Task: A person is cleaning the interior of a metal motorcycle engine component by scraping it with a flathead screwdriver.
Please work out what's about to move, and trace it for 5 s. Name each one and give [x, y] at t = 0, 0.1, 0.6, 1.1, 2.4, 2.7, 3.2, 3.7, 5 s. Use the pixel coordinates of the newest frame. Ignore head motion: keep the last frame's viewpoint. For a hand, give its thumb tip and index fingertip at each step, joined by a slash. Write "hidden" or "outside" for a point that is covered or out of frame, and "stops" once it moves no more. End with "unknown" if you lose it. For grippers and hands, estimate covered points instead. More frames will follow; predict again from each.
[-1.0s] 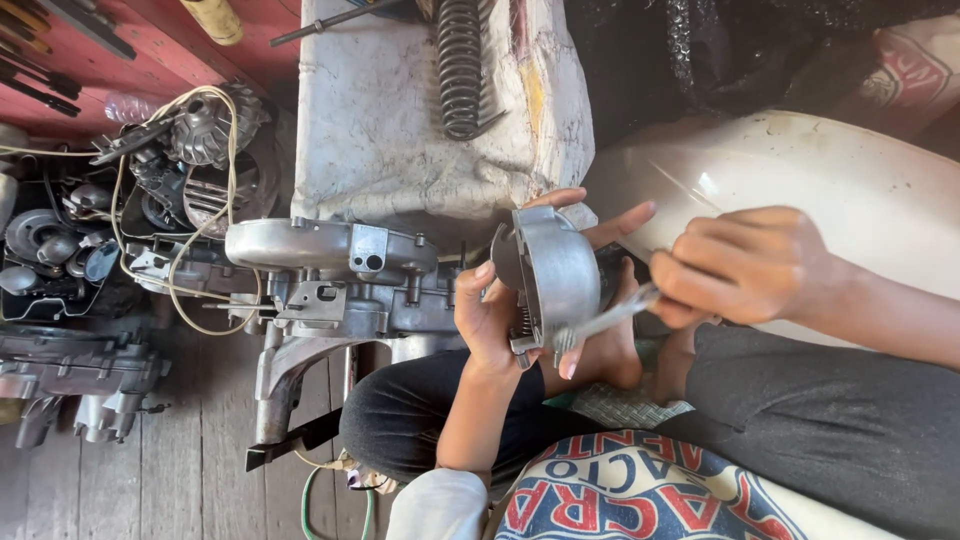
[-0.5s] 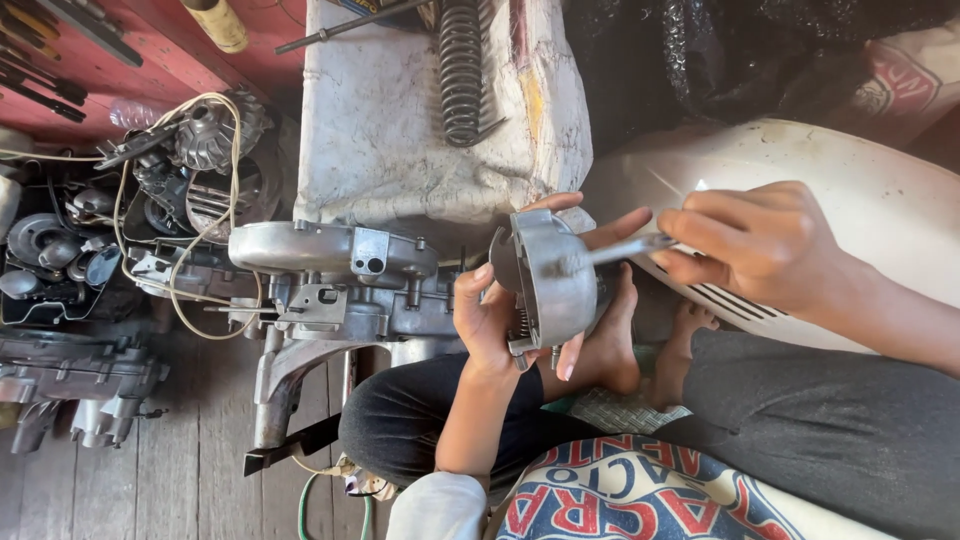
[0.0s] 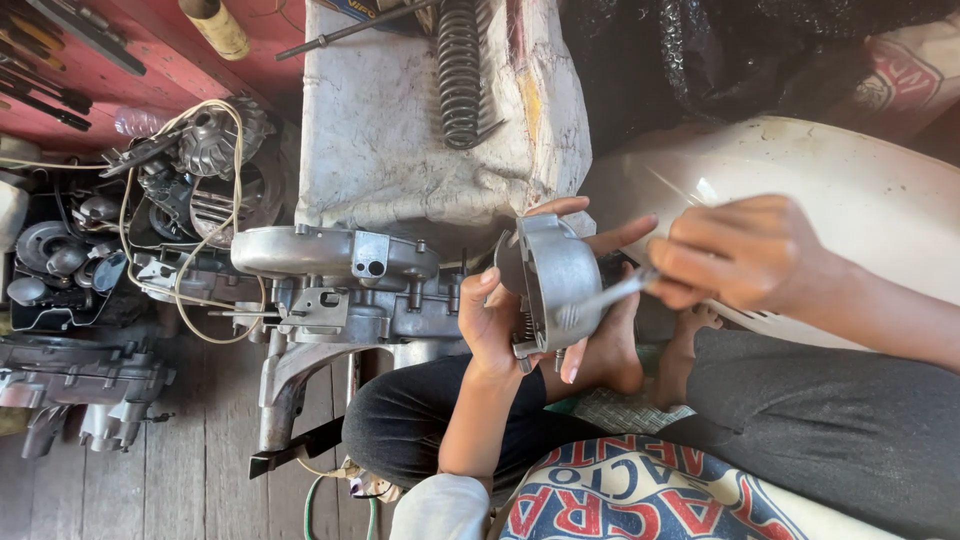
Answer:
gray toothbrush: [619, 291] [625, 277] [622, 311] [620, 326] [629, 286] [622, 294] [604, 322] [613, 283] [618, 279]
left hand: [501, 270]/[582, 197] [495, 274]/[586, 199] [494, 275]/[577, 195] [498, 278]/[581, 203] [490, 281]/[582, 202] [492, 279]/[581, 204] [492, 271]/[579, 201] [483, 268]/[571, 197] [482, 269]/[572, 195]
right hand: [643, 273]/[669, 255] [649, 263]/[676, 241] [644, 277]/[671, 265] [644, 282]/[664, 275] [659, 289]/[604, 287] [659, 287]/[604, 290] [652, 281]/[582, 307] [661, 291]/[598, 277] [661, 284]/[603, 274]

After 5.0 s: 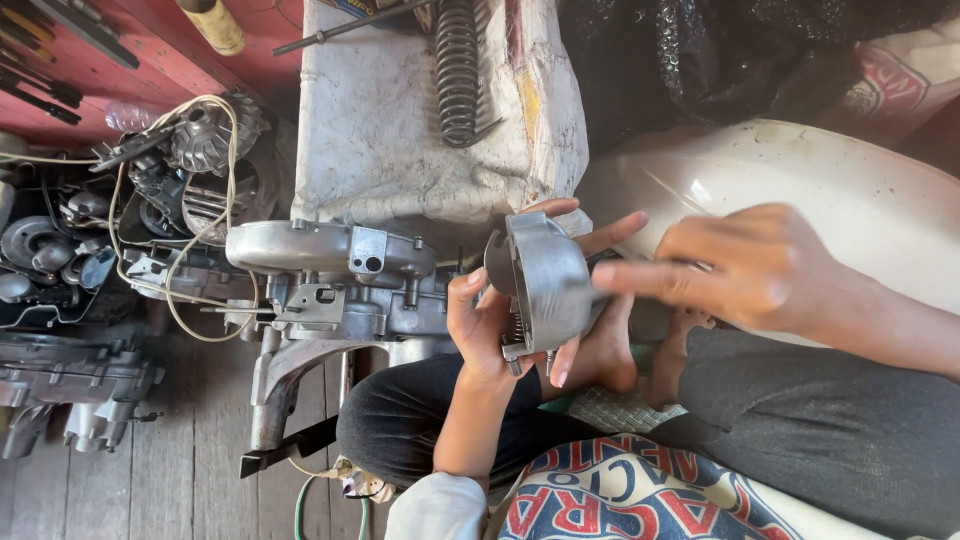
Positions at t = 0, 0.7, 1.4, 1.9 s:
gray toothbrush: [618, 280] [609, 259] [611, 319] [615, 278]
right hand: [660, 287]/[604, 275] [650, 262]/[605, 240] [655, 299]/[602, 304] [656, 267]/[624, 256]

